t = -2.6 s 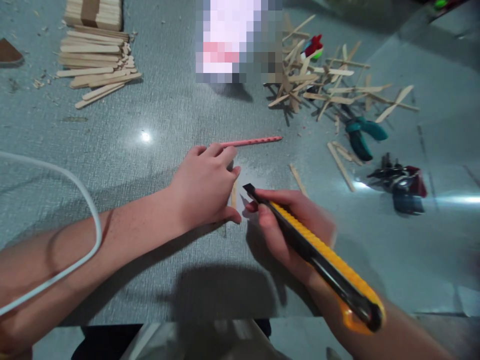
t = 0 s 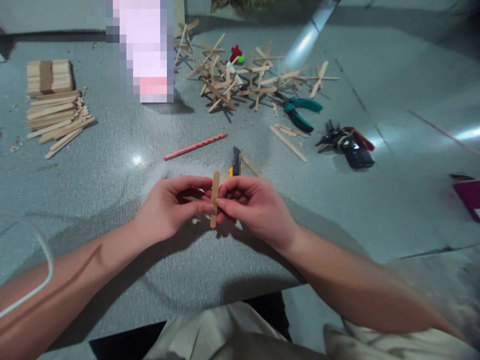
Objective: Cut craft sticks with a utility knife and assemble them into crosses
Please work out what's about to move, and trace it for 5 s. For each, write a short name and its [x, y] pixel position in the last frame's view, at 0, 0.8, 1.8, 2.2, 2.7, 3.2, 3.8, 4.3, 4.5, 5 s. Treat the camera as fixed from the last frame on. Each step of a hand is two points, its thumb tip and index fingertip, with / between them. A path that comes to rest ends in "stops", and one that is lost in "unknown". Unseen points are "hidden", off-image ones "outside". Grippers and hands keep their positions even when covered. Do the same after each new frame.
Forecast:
wide wooden craft stick: [215, 199] [216, 203] [196, 179] [200, 182] [204, 186] [205, 186] [204, 188] [206, 186] [207, 183] [208, 181]
narrow wooden stick: [250, 165] [250, 165] [259, 155] [218, 189] [217, 189] [216, 189] [217, 193] [217, 194] [217, 191] [220, 188]
left hand: [220, 207]/[219, 187] [222, 215]/[222, 202] [204, 184]/[200, 176] [207, 190]/[201, 177] [206, 190]/[207, 177] [207, 190]/[207, 179] [205, 193]/[202, 186] [205, 193]/[206, 192] [207, 193]/[205, 191] [202, 189]/[202, 179]
right hand: [209, 206]/[217, 203] [210, 213]/[217, 210] [260, 166]/[259, 170] [222, 194]/[221, 198] [224, 196]/[206, 194] [222, 195]/[204, 192] [217, 199]/[202, 196] [215, 198]/[204, 202] [215, 197]/[205, 202] [216, 194]/[202, 193]

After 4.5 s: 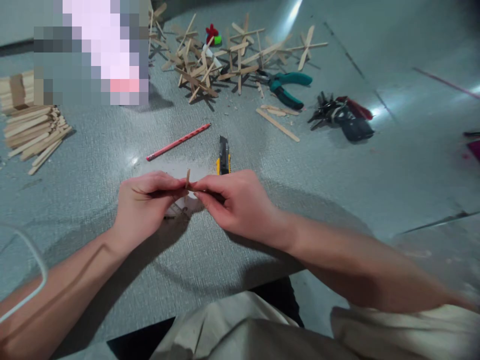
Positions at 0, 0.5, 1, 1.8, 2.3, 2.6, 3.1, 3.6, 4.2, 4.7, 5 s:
wide wooden craft stick: [187, 182] [189, 179] [187, 180] [195, 178] [192, 178] [191, 200] [200, 208] [189, 201] [187, 208] stops
left hand: [190, 192]/[186, 190] [185, 188]/[183, 178] [181, 184]/[180, 180] [162, 173]/[162, 165] [92, 164]/[99, 161] [74, 185]/[73, 186] [185, 221]/[186, 215] [173, 216]/[166, 209] [178, 217]/[178, 205] [175, 225]/[183, 208] [175, 225]/[180, 213]
right hand: [198, 195]/[189, 201] [198, 191]/[184, 192] [196, 192]/[185, 190] [201, 185]/[196, 188] [201, 185]/[198, 189] [203, 197]/[192, 204] [203, 204]/[187, 213] [195, 201]/[178, 204] [192, 206]/[188, 205] [188, 202]/[196, 200] [188, 203]/[196, 199]

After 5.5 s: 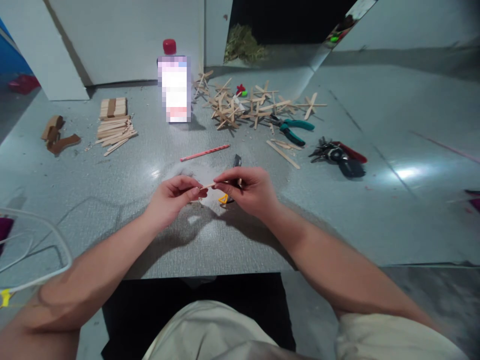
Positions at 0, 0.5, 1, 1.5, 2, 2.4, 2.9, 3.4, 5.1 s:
wide wooden craft stick: [209, 187] [198, 186] [202, 188] [200, 189] [204, 187] [206, 192] [204, 196] [203, 194] [188, 178]
left hand: [202, 190]/[200, 189] [172, 166]/[170, 166] [198, 193]/[201, 191] [190, 186]/[195, 191] [195, 193]/[202, 192] [202, 196]/[205, 191] [205, 199]/[207, 197] [205, 202]/[204, 191] [195, 183]/[191, 175]
right hand: [211, 185]/[213, 185] [212, 192]/[210, 189] [211, 193]/[207, 191] [210, 193]/[203, 192] [210, 192]/[208, 191] [208, 190]/[205, 187] [209, 187]/[203, 182] [224, 172]/[223, 156] unknown

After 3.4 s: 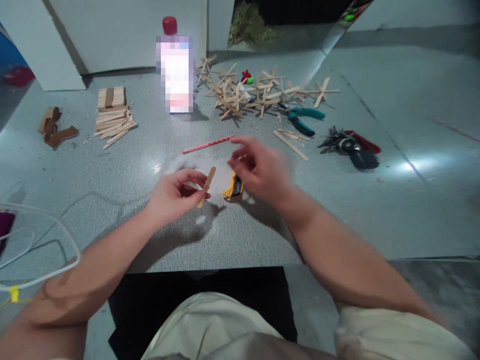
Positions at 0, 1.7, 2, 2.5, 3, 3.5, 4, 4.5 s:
yellow and black utility knife: [235, 184] hidden [275, 149] [243, 159] [249, 158] [269, 190] [249, 213] [245, 214]
wide wooden craft stick: [206, 187] [191, 171] [192, 171] [192, 172] [193, 173] [195, 176] stops
narrow wooden stick: hidden [282, 143] [273, 140] [251, 148] [232, 156] [217, 162] stops
left hand: [208, 196]/[207, 184] [199, 175]/[194, 167] [199, 177]/[195, 169] [200, 178]/[195, 169] [201, 178]/[197, 170] [202, 182]/[198, 171] [204, 184]/[201, 174] [205, 185]/[202, 174]

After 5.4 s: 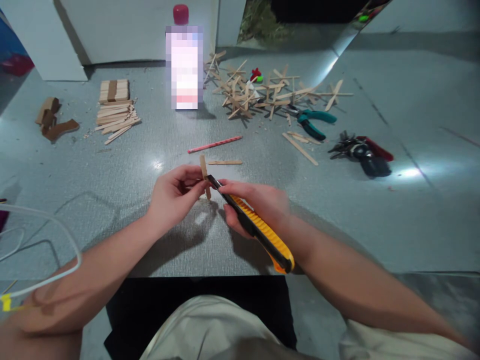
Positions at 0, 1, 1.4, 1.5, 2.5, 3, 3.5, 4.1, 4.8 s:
yellow and black utility knife: [253, 222] [247, 231] [246, 227] [248, 227] [240, 217] [243, 217] [246, 216] [254, 216] [246, 225]
wide wooden craft stick: [205, 177] [200, 185] stops
left hand: [213, 183]/[209, 175] [207, 169]/[194, 181] [206, 169]/[193, 180] [207, 169]/[194, 180] [197, 172]/[197, 175] [198, 172]/[197, 176] [198, 177]/[200, 179] [201, 175]/[200, 175] [201, 173]/[199, 173]
right hand: [226, 206]/[212, 195] [220, 213]/[205, 208] [214, 212]/[208, 205] [215, 214]/[203, 201] [216, 205]/[204, 195] unknown

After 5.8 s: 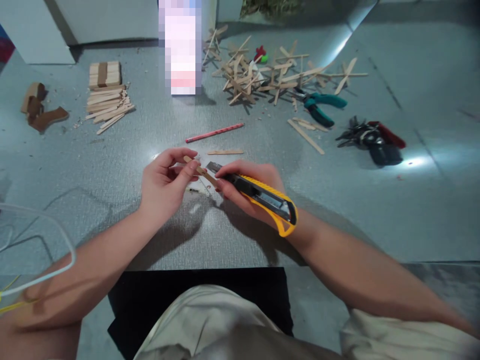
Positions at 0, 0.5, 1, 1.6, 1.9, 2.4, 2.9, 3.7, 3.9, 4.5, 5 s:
yellow and black utility knife: [255, 194] [248, 200] [246, 201] [241, 210] [246, 203] [241, 211] [249, 203] [265, 190] [265, 191] [261, 195] [264, 193]
wide wooden craft stick: [201, 171] [202, 169] [202, 168] [201, 169] [202, 167] [200, 170] [201, 167] [203, 168] [203, 167] [199, 170] [206, 162]
left hand: [202, 162]/[197, 158] [207, 178]/[199, 159] [206, 178]/[198, 162] [207, 178]/[199, 167] [210, 177]/[199, 164] [211, 180]/[198, 167] [210, 173]/[199, 164] [212, 174]/[199, 162] [214, 174]/[196, 164] [212, 174]/[202, 168] [200, 165]/[198, 168]
right hand: [217, 184]/[216, 184] [219, 186]/[217, 188] [220, 186]/[218, 192] [216, 193]/[212, 197] [218, 190]/[217, 194] [215, 195]/[210, 198] [220, 188]/[218, 190] [216, 182]/[226, 178] [216, 185]/[227, 180] [222, 186]/[226, 187] [224, 179]/[231, 176]

